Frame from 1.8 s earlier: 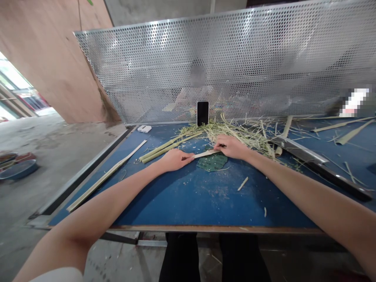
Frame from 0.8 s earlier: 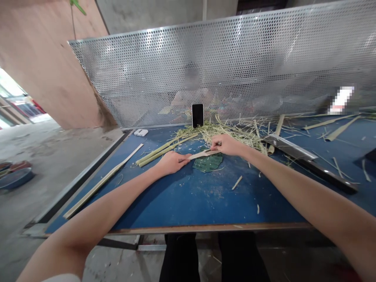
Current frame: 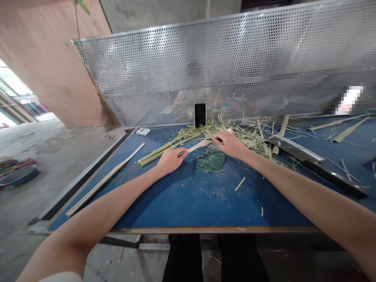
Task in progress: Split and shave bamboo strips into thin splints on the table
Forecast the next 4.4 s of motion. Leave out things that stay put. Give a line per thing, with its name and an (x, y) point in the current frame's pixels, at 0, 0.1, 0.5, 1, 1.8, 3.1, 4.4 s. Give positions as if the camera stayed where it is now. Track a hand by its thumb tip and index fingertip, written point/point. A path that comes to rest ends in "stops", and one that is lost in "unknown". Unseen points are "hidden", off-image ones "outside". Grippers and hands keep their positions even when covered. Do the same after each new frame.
right hand: (214, 139)/(212, 142) (214, 139)/(213, 142) (212, 140)/(211, 144) (209, 144)/(207, 147) (209, 147)/(214, 149) (210, 146)/(213, 148) (213, 146)/(217, 150)

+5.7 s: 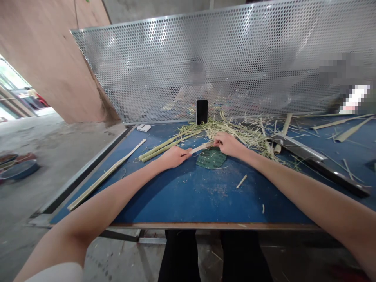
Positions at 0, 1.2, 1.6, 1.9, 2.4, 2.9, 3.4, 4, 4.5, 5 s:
right hand: (216, 144)/(217, 147) (216, 140)/(213, 143) (216, 139)/(212, 141) (216, 141)/(213, 143) (216, 141)/(213, 145) (219, 140)/(217, 143) (216, 142)/(216, 145) (216, 145)/(218, 148) (216, 144)/(217, 147) (209, 152)/(203, 147)

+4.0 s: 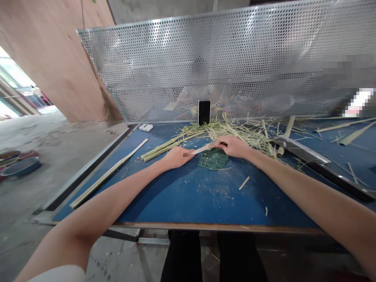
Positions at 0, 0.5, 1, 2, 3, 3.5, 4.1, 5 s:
right hand: (219, 146)/(220, 149) (219, 145)/(220, 148) (211, 153)/(206, 147) (216, 143)/(215, 145) (214, 147)/(214, 149) stops

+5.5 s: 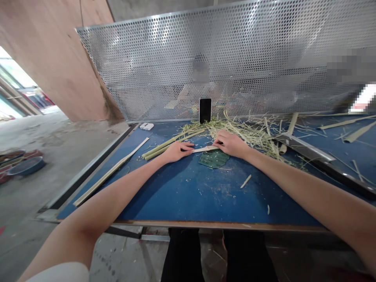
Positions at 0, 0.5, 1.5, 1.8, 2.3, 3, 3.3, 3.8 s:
right hand: (214, 144)/(215, 146) (214, 144)/(214, 146) (213, 145)/(213, 146) (213, 145)/(214, 147) (213, 145)/(214, 149) (216, 142)/(218, 145) (219, 138)/(216, 141) (230, 127)/(228, 132)

